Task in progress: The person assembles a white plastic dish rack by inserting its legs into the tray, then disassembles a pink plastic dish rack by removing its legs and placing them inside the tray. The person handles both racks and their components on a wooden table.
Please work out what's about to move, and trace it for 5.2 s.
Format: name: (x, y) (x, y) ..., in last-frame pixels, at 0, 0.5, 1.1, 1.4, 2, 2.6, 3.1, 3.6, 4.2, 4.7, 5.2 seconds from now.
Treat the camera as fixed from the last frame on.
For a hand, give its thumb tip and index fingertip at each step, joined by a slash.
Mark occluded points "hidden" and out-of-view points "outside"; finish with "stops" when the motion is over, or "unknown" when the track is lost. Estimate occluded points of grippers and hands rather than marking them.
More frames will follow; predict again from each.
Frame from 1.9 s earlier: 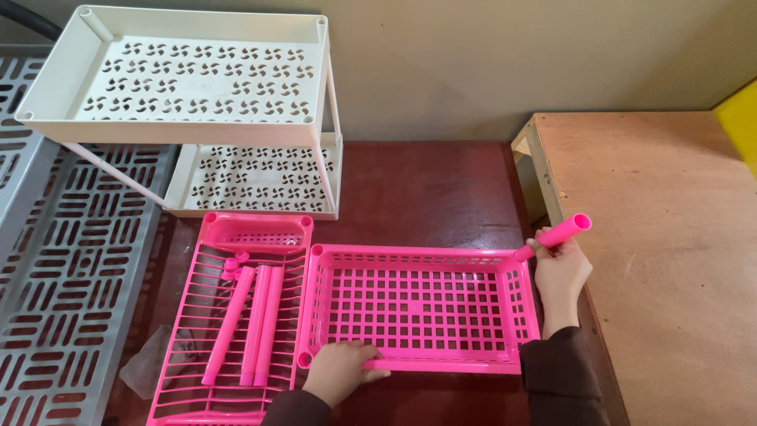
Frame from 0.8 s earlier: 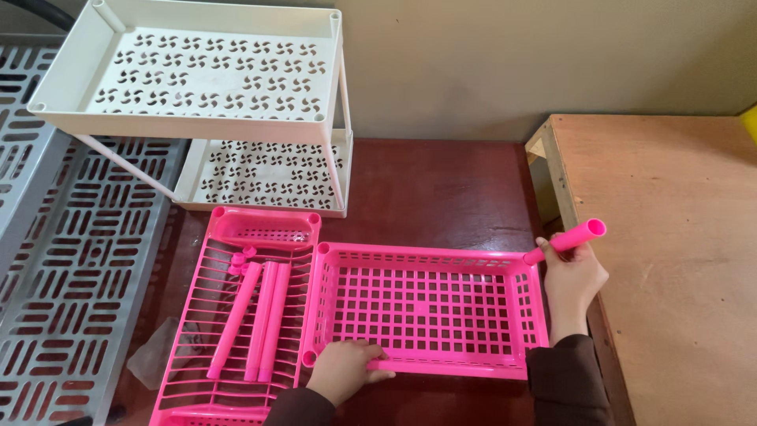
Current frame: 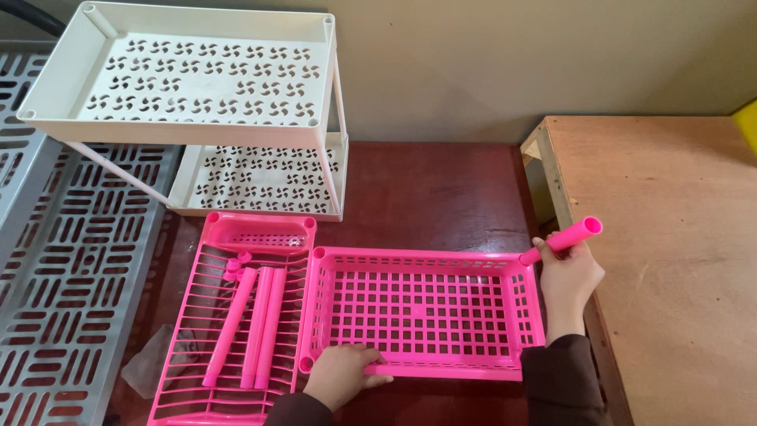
pink plastic tube leg: (562, 240) (562, 240) (568, 242) (570, 241) (428, 279) (281, 335) (271, 328) (260, 336) (264, 334) (242, 345) (261, 348)
pink slatted dish rack tray: (238, 324) (238, 324) (238, 324) (238, 324) (238, 324) (238, 324) (238, 324) (238, 324) (242, 339) (224, 343) (251, 335)
left hand: (390, 382)/(376, 362) (390, 380)/(376, 362) (390, 380)/(375, 361) (390, 380)/(376, 361) (377, 359)/(374, 335) (176, 378)/(153, 353) (175, 390)/(153, 354) (210, 392)/(205, 369) (179, 381)/(165, 345) (144, 380)/(144, 344) (150, 363)/(159, 318)
right hand: (541, 245)/(555, 242) (542, 246)/(556, 246) (544, 242)/(558, 238) (547, 239)/(561, 234) (421, 262)/(431, 250) (266, 325)/(291, 275) (267, 325)/(274, 294) (238, 333)/(249, 306) (249, 330)/(253, 308) (291, 291)/(309, 264) (312, 315)/(330, 284)

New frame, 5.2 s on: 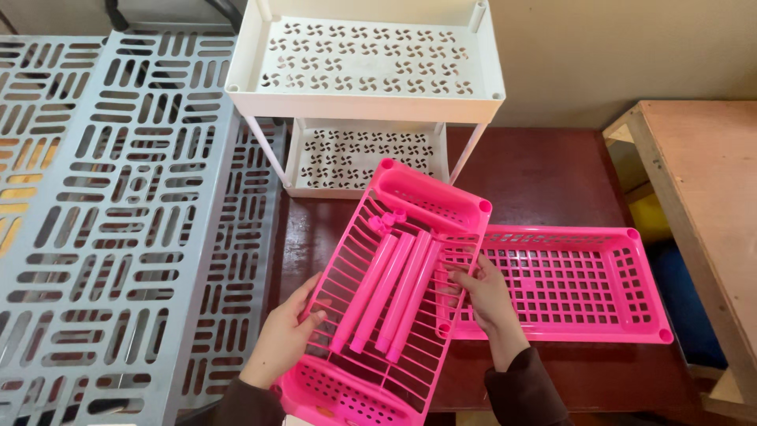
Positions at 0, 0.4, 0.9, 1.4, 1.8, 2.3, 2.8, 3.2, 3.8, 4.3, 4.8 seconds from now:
pink plastic tube leg: (414, 301) (474, 299) (555, 280) (571, 278) (568, 283) (562, 284) (560, 286) (561, 288) (547, 299) stops
pink grid basket tray: (546, 284) (546, 284) (546, 284) (546, 284) (546, 284) (546, 284) (546, 278) (545, 279) (529, 285) stops
pink slatted dish rack tray: (389, 293) (446, 291) (543, 261) (561, 258) (557, 265) (548, 265) (549, 267) (547, 267) (532, 280) stops
left hand: (322, 313)/(322, 274) (351, 294)/(351, 268) (431, 289)/(420, 266) (464, 286)/(448, 251) (460, 285)/(444, 253) (455, 286)/(440, 255) (459, 287)/(447, 257) (457, 289)/(444, 259) (434, 267)/(412, 237) (438, 257)/(421, 231) (438, 270)/(413, 244)
right hand: (453, 272)/(460, 246) (521, 281)/(533, 258) (611, 295)/(621, 285) (612, 298)/(632, 290) (607, 305)/(631, 303) (658, 303)/(701, 313) (667, 299)/(671, 281) (662, 297)/(676, 268) (636, 293)/(667, 256) (643, 285)/(666, 246) (648, 293)/(665, 259)

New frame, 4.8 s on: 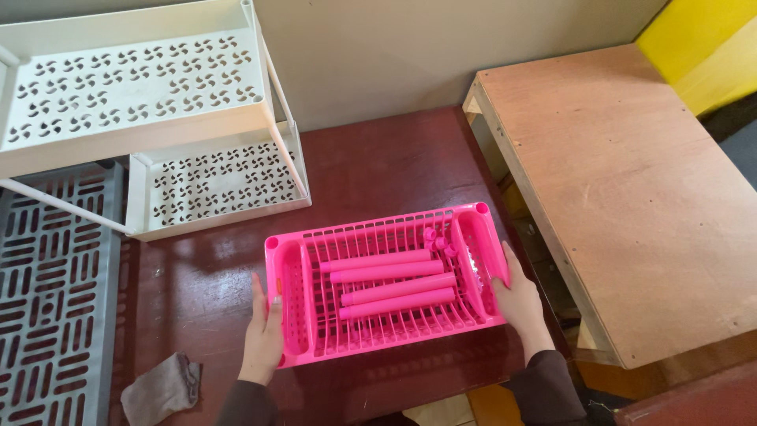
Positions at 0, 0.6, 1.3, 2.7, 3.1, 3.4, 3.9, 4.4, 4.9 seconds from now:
pink plastic tube leg: (397, 303) (395, 305) (399, 328) outside outside outside outside outside outside
pink grid basket tray: (388, 291) (386, 292) (393, 307) outside outside outside outside outside outside
pink slatted dish rack tray: (387, 284) (386, 284) (395, 297) outside outside outside outside outside outside
left hand: (278, 301)/(258, 277) (274, 301)/(272, 284) (250, 278)/(274, 249) (439, 280)/(455, 285) (599, 402)/(612, 370) outside outside outside outside
right hand: (495, 280)/(507, 244) (501, 299)/(509, 273) (540, 386)/(573, 338) outside outside outside outside outside outside

